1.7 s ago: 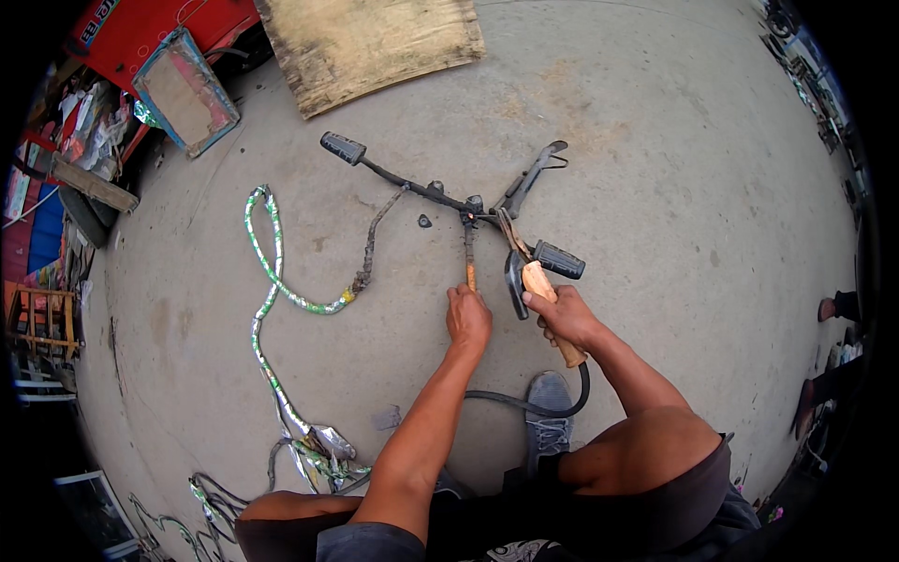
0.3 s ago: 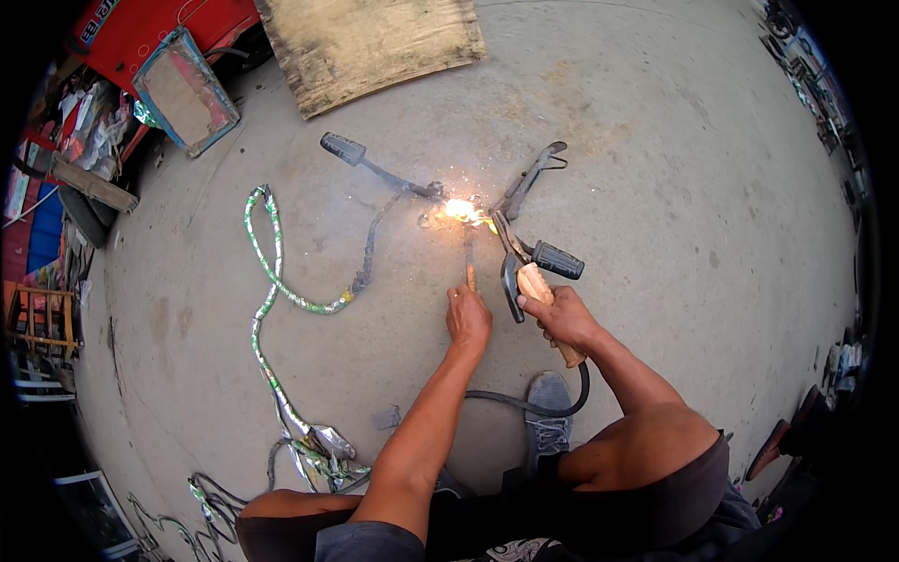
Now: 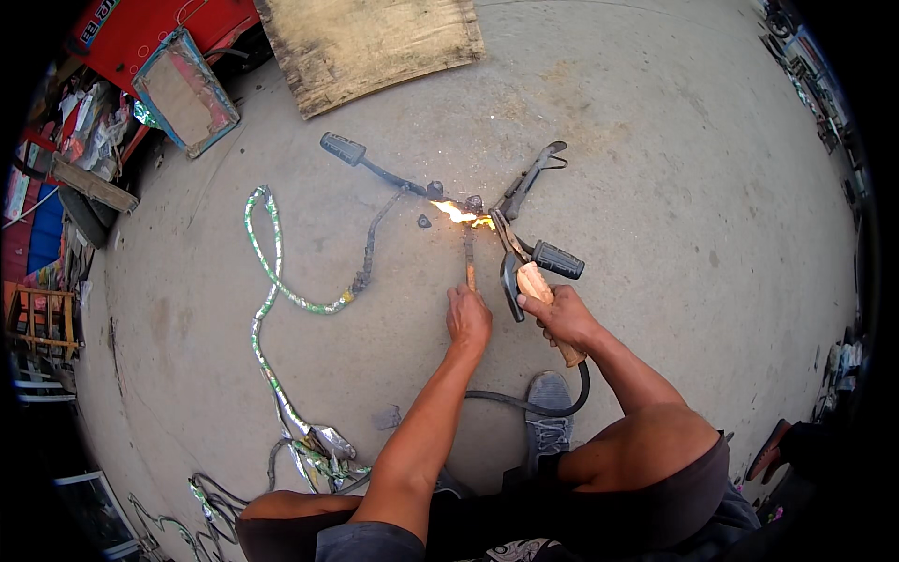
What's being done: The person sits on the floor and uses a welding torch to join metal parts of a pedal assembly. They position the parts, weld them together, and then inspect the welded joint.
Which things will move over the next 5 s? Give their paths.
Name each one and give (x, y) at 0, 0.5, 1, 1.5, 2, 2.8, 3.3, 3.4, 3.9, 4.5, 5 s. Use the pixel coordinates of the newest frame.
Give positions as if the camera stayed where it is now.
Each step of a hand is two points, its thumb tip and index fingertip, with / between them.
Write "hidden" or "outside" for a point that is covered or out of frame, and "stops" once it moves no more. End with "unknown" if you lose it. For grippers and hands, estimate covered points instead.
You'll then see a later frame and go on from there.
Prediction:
welding electrode holder with orange handle: (532, 284) (534, 283) (539, 282) (543, 281) (545, 281) (547, 281) (547, 281) (547, 281) (554, 282) (556, 284) (568, 286)
right hand: (521, 300)/(538, 314) (524, 300)/(539, 311) (528, 299)/(542, 311) (532, 299)/(543, 309) (532, 298)/(544, 308) (534, 298)/(545, 308) (534, 297)/(545, 311) (535, 297)/(545, 311) (541, 297)/(552, 311) (545, 299)/(554, 311) (556, 302)/(564, 313)

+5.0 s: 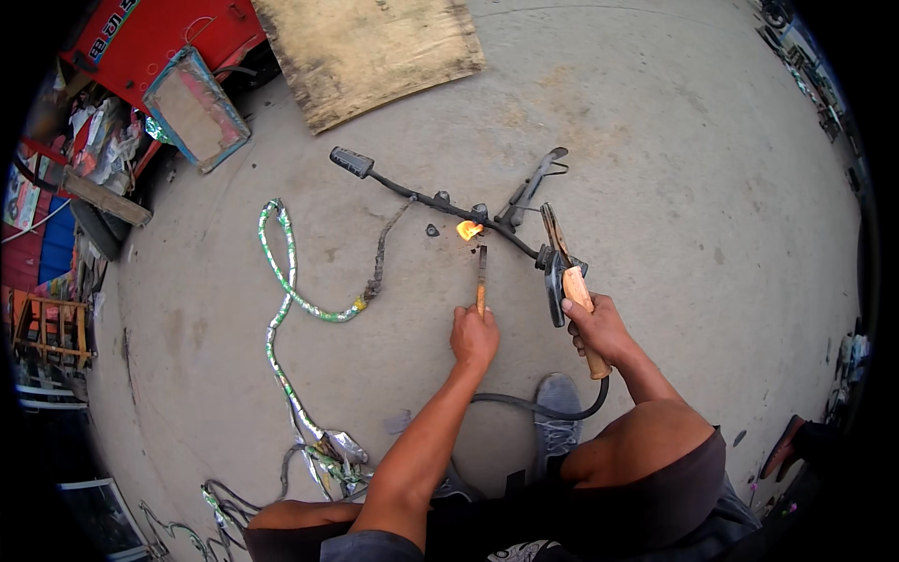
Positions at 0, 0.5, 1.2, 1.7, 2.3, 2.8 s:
welding electrode holder with orange handle: (573, 288) (627, 296) (660, 324) stops
pliers with orange handles: (482, 289) (495, 297) (500, 306) stops
left hand: (488, 309)/(480, 313) (502, 318)/(491, 320) (512, 350)/(510, 347) (556, 378)/(561, 376) (573, 396)/(574, 387) outside
right hand: (561, 303)/(570, 314) (619, 307)/(619, 324) (672, 321)/(650, 334) (639, 351)/(643, 363) (511, 397)/(544, 375) (514, 472)/(528, 464)

